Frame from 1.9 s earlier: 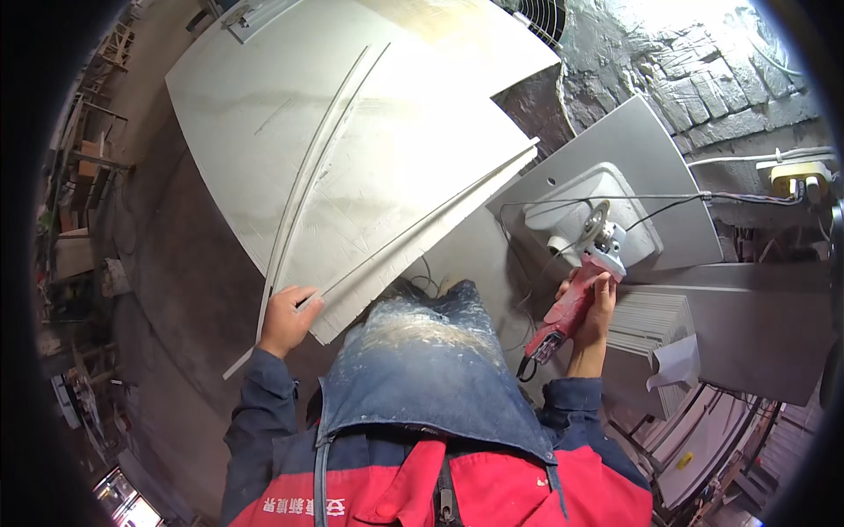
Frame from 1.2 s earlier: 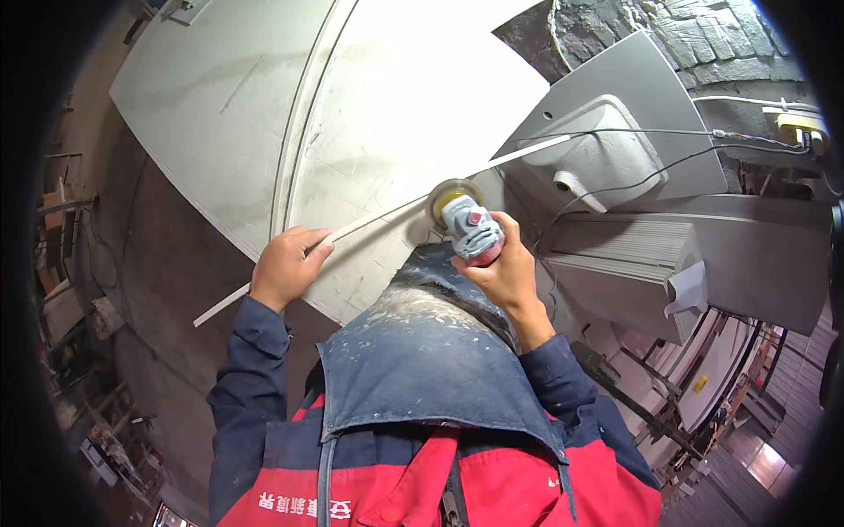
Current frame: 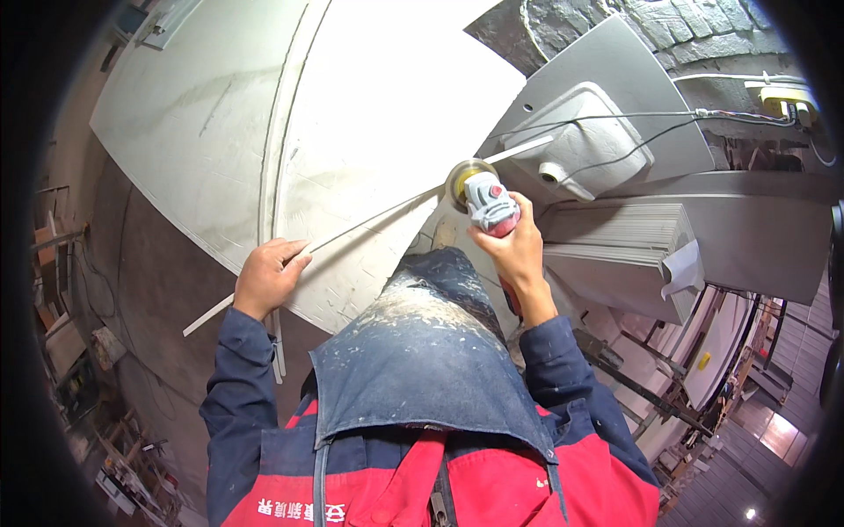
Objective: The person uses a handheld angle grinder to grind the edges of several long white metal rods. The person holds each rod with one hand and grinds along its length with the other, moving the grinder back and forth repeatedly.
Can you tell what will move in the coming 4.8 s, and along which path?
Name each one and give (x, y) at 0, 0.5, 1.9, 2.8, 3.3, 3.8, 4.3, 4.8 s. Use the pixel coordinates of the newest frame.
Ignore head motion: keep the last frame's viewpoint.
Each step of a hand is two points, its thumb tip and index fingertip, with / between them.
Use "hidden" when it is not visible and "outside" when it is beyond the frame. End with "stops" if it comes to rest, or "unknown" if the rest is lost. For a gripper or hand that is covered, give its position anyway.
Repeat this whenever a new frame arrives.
red and grey angle grinder: (492, 208) (454, 228) (506, 199) (499, 208) (502, 208) (498, 203) (534, 186) (552, 189)
long white rod: (365, 221) (357, 229) (361, 223) (350, 228) (343, 226) stops
left hand: (306, 260)/(305, 246) (289, 269)/(289, 254) (275, 273)/(277, 258) (251, 290)/(253, 276) (240, 290)/(243, 276) (232, 295)/(234, 284) stops
right hand: (472, 232)/(509, 196) (440, 258)/(471, 209) (486, 223)/(523, 189) (483, 234)/(516, 196) (487, 234)/(520, 198) (483, 229)/(515, 192) (515, 204)/(550, 178) (531, 195)/(568, 178)

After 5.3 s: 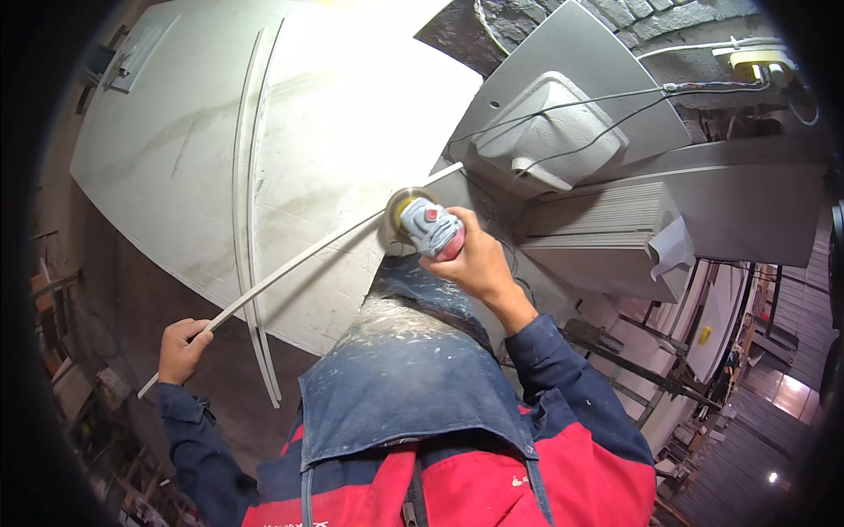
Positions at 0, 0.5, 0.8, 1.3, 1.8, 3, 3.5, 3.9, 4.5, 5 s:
red and grey angle grinder: (433, 231) (496, 187) (508, 174) (396, 249) (480, 193) (426, 233) (490, 191) (508, 174) (506, 172) (507, 181)
right hand: (424, 262)/(450, 212) (477, 208)/(512, 176) (489, 186)/(524, 164) (395, 280)/(413, 224) (462, 220)/(498, 183) (417, 265)/(442, 213) (472, 215)/(507, 182) (487, 185)/(519, 165) (483, 179)/(515, 160) (482, 191)/(515, 168)

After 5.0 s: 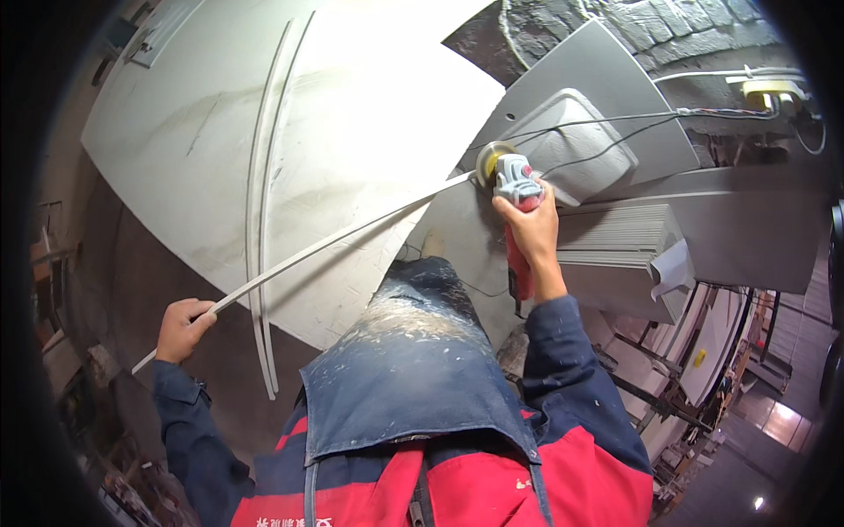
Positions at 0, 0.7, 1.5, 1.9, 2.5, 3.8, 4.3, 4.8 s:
red and grey angle grinder: (520, 192) (444, 231) (511, 194) (533, 199) (405, 263) (456, 230) (487, 210) (455, 226)
long white rod: (310, 250) (310, 252) (311, 249) (304, 257) (336, 243) (337, 242) (333, 237) (320, 247)
left hand: (213, 318)/(214, 310) (211, 320)/(213, 309) (213, 318)/(214, 310) (213, 319)/(215, 310) (269, 287)/(268, 276) (250, 296)/(252, 286) (240, 296)/(244, 286) (223, 314)/(224, 307)
right hand: (495, 200)/(528, 180) (433, 261)/(461, 212) (490, 216)/(527, 188) (513, 205)/(546, 188) (403, 294)/(422, 238) (441, 258)/(472, 215) (470, 237)/(504, 205) (442, 257)/(472, 213)

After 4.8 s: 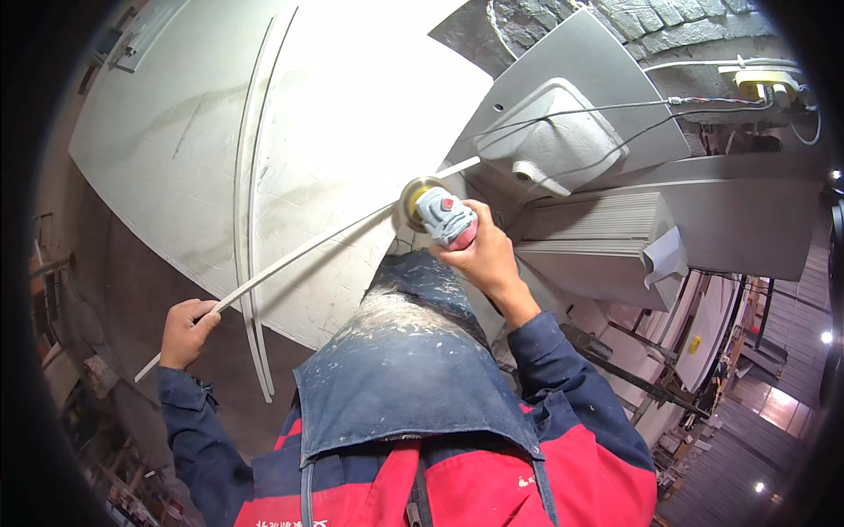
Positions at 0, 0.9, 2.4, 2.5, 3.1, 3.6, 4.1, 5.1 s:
red and grey angle grinder: (447, 219) (424, 232) (521, 236) (523, 237) (556, 273) (548, 276) (477, 233) (405, 238)
long white rod: (311, 244) (300, 250) (199, 168) (213, 171) (313, 200) (303, 198) (329, 211) (331, 220)
left hand: (216, 317)/(217, 309) (199, 330)/(199, 323) (287, 183)/(300, 172) (307, 181)/(319, 172) (371, 169)/(383, 175) (248, 228)/(238, 218) (269, 243)/(262, 237) (288, 247)/(280, 247)
right hand: (435, 250)/(465, 205) (414, 263)/(443, 213) (516, 217)/(535, 211) (518, 221)/(537, 215) (559, 251)/(570, 245) (550, 255)/(562, 244) (455, 258)/(497, 216) (396, 269)/(420, 214)

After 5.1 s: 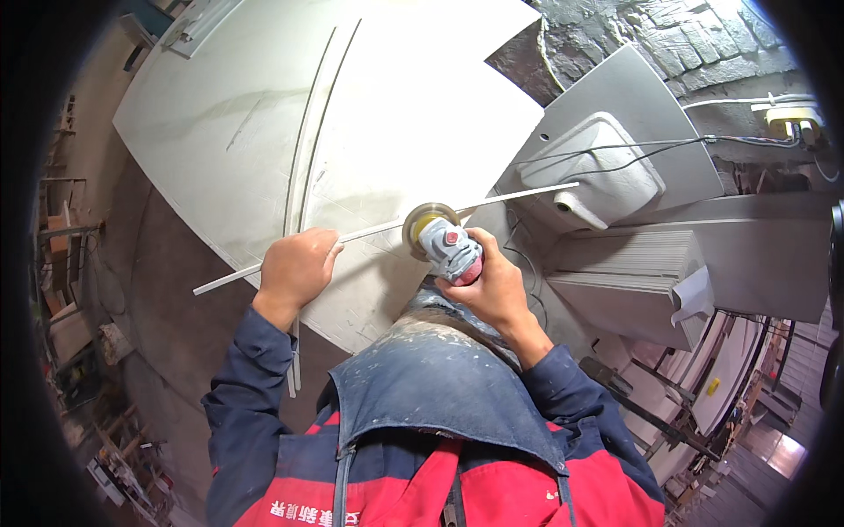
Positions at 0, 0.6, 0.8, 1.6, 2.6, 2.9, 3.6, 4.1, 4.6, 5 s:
red and grey angle grinder: (452, 253) (499, 236) (470, 252) (491, 239) (451, 259) (483, 248) (524, 231) (468, 251) (514, 233) (524, 232)
long white rod: (382, 228) (389, 228) (385, 227) (387, 231) (361, 239) (368, 237) (372, 235) (357, 241) stops
left hand: (338, 248)/(330, 247) (336, 247)/(332, 243) (338, 246)/(331, 244) (328, 252)/(326, 244) (285, 272)/(283, 263) (285, 272)/(283, 264) (280, 271)/(277, 261) (256, 284)/(254, 274) stops
right hand: (440, 282)/(469, 232) (481, 260)/(514, 223) (457, 280)/(488, 234) (475, 266)/(507, 225) (442, 288)/(470, 238) (469, 275)/(500, 233) (503, 254)/(538, 224) (455, 279)/(484, 233) (497, 256)/(530, 222) (504, 256)/(538, 225)

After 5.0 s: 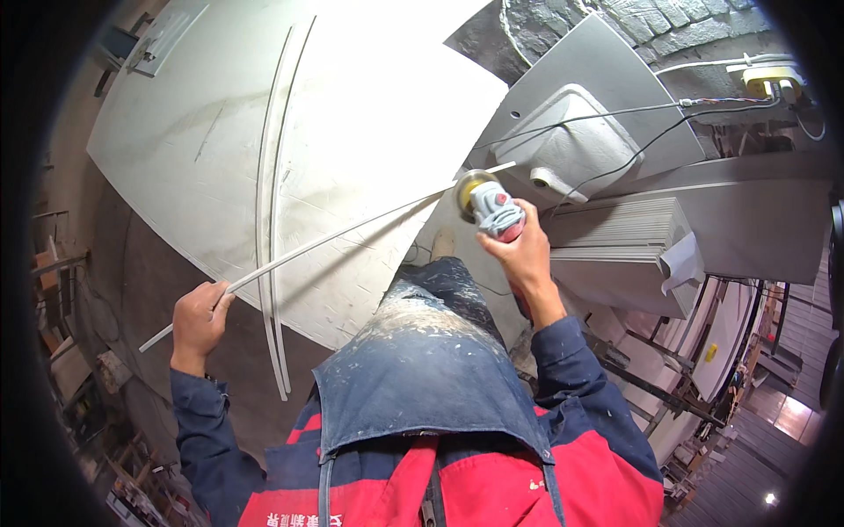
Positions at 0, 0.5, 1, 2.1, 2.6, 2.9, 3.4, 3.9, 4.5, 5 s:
red and grey angle grinder: (497, 213) (463, 228) (506, 204) (502, 203) (524, 194) (501, 215) (485, 218) (521, 197) (419, 248) (498, 207)
long white rod: (331, 236) (322, 244) (324, 241) (319, 247) (319, 245) (314, 245) (317, 249) (319, 248) (308, 253) (315, 249)
left hand: (230, 296)/(226, 288) (215, 313)/(212, 305) (216, 311)/(213, 302) (202, 325)/(199, 317) (200, 321)/(198, 313) (195, 324)/(193, 318) stops
right hand: (478, 239)/(511, 204) (451, 255)/(479, 212) (488, 226)/(521, 196) (485, 227)/(519, 194) (505, 211)/(539, 188) (483, 240)/(517, 207) (468, 241)/(501, 205) (500, 216)/(533, 193) (415, 278)/(438, 225) (481, 230)/(515, 198)

